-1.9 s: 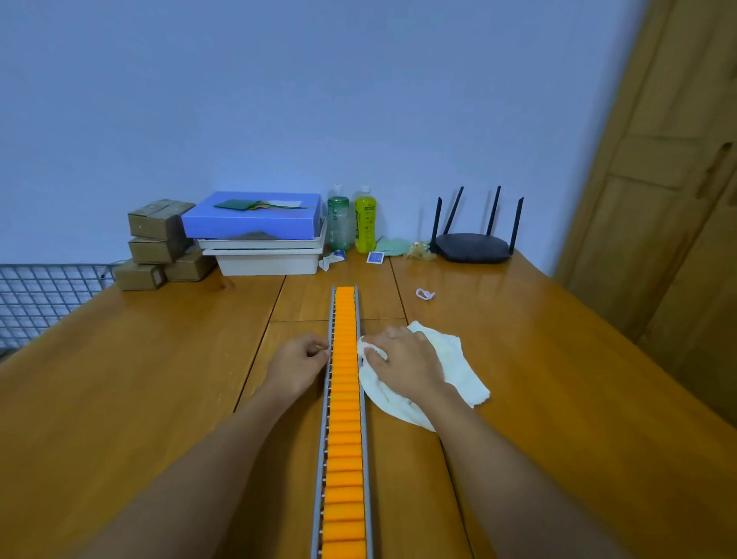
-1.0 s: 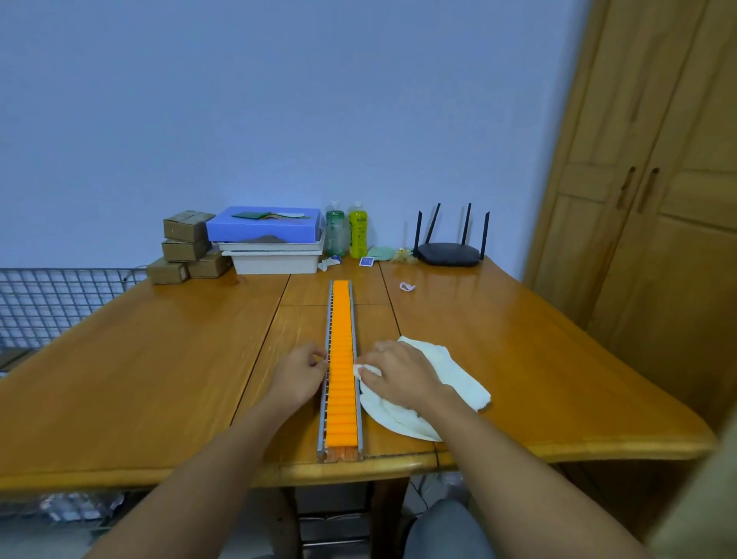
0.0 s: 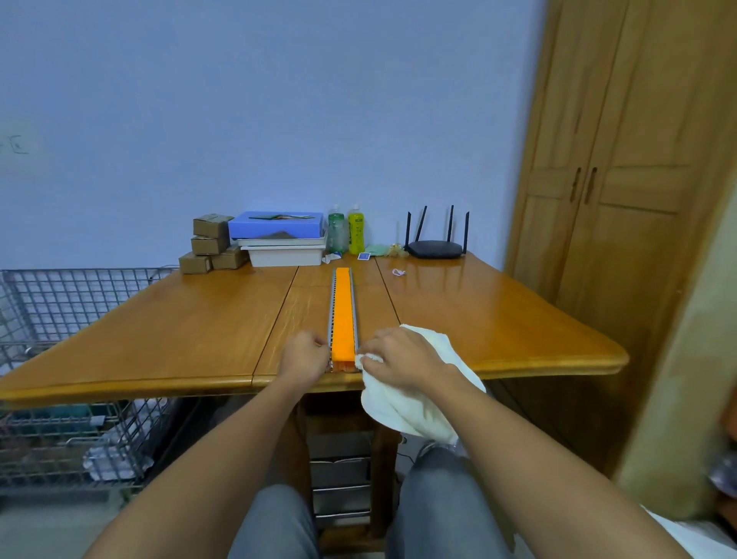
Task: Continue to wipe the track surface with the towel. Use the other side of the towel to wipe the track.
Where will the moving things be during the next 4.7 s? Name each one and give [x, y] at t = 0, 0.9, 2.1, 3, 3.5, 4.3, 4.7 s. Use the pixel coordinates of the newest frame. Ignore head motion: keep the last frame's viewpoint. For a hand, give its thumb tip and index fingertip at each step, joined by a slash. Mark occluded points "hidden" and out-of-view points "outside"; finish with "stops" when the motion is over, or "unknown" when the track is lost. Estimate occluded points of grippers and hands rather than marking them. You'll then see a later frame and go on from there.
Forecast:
white towel: [420, 388] [347, 264] [316, 272] [317, 291] [313, 301] [309, 321] [307, 334]
left hand: [324, 346]/[327, 345] [349, 226]/[349, 227] [322, 251]/[323, 235] [327, 274]/[329, 261] [326, 282]/[330, 270] [324, 301]/[331, 284] [324, 313]/[332, 293]
right hand: [362, 353]/[356, 350] [352, 203]/[348, 199] [358, 260]/[352, 264] [352, 280]/[352, 290] [352, 278]/[348, 278] [353, 295]/[350, 298] [355, 305]/[352, 304]

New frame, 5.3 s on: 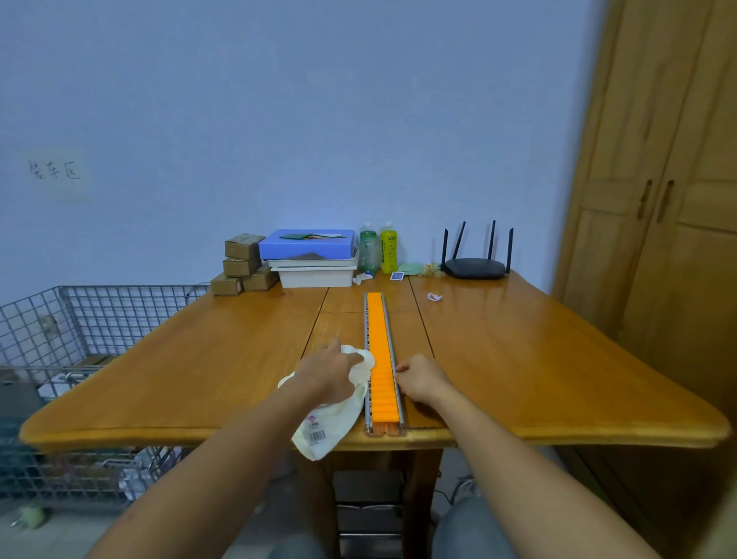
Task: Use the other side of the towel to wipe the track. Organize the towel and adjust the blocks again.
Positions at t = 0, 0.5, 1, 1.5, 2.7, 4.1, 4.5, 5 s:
white towel: [330, 407] [329, 446] [329, 478] [327, 482] [383, 320] [463, 386] [466, 389] [456, 400]
left hand: [352, 379]/[364, 350] [354, 411]/[365, 373] [351, 436]/[363, 391] [350, 443]/[362, 392] [358, 287]/[351, 283] [458, 396]/[436, 386] [434, 354]/[436, 347] [424, 425]/[438, 399]
right hand: [393, 373]/[391, 384] [406, 404]/[402, 420] [407, 421]/[405, 437] [412, 420]/[416, 435] [400, 290]/[396, 267] [476, 404]/[472, 386] [488, 366]/[483, 360] [459, 437]/[463, 415]

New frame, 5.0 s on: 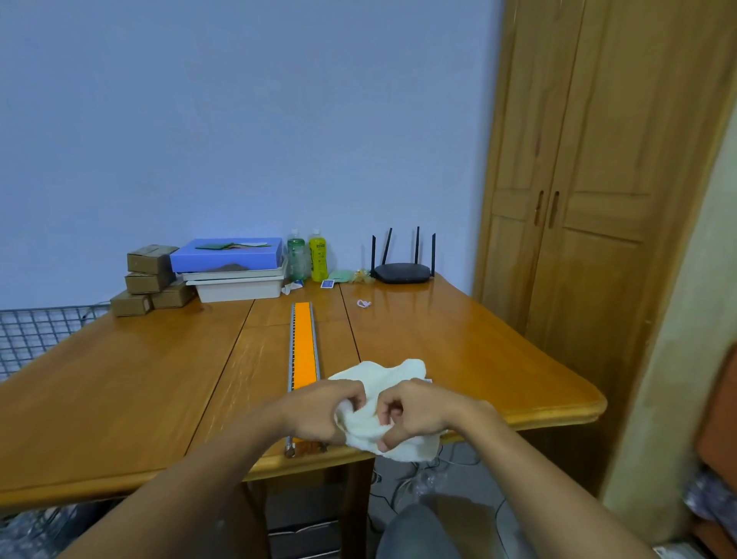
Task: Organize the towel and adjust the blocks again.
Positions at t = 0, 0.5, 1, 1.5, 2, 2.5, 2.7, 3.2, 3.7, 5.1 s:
white towel: [378, 408] [383, 405] [333, 352] [317, 319] [314, 300] [315, 309] [322, 315] [370, 306] [395, 380] [367, 392]
left hand: [347, 438]/[360, 410] [341, 373]/[354, 367] [320, 305]/[323, 299] [291, 284]/[289, 274] [265, 260]/[276, 253] [273, 272]/[281, 264] [283, 284]/[291, 271] [339, 311]/[341, 296] [359, 399]/[376, 384] [303, 324]/[309, 326]
right hand: [380, 446]/[385, 423] [382, 350]/[389, 381] [354, 321]/[346, 329] [333, 277]/[333, 261] [335, 252]/[332, 238] [339, 269]/[337, 256] [344, 278]/[342, 266] [400, 288]/[387, 282] [441, 393]/[415, 386] [331, 309]/[333, 306]

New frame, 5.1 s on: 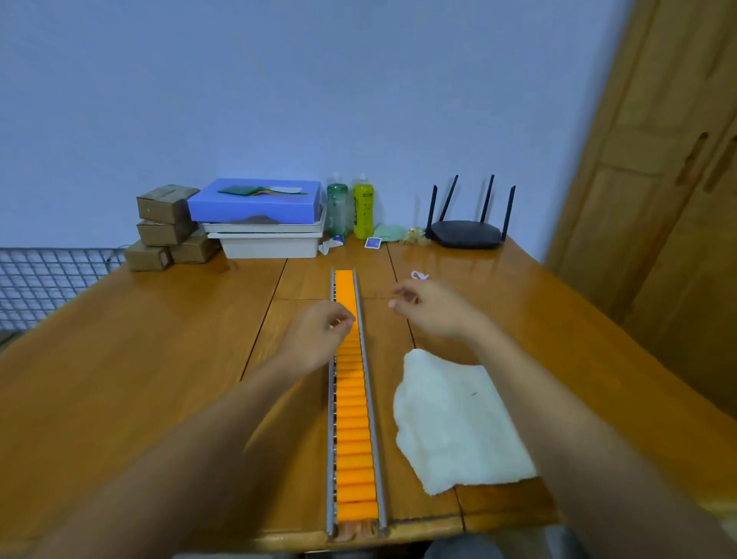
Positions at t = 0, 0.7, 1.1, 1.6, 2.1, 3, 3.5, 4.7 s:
left hand: [350, 317]/[356, 319] [335, 298]/[337, 293] [334, 301]/[335, 292] [332, 304]/[333, 297] [331, 325]/[334, 321] [330, 387]/[333, 376] [324, 450]/[329, 429] [316, 557]/[324, 519]
right hand: [390, 302]/[391, 293] [331, 273]/[347, 263] [332, 269]/[346, 272] [334, 289]/[354, 291] [337, 313]/[355, 316] [341, 376]/[360, 366] [343, 430]/[366, 415] outside/[368, 518]

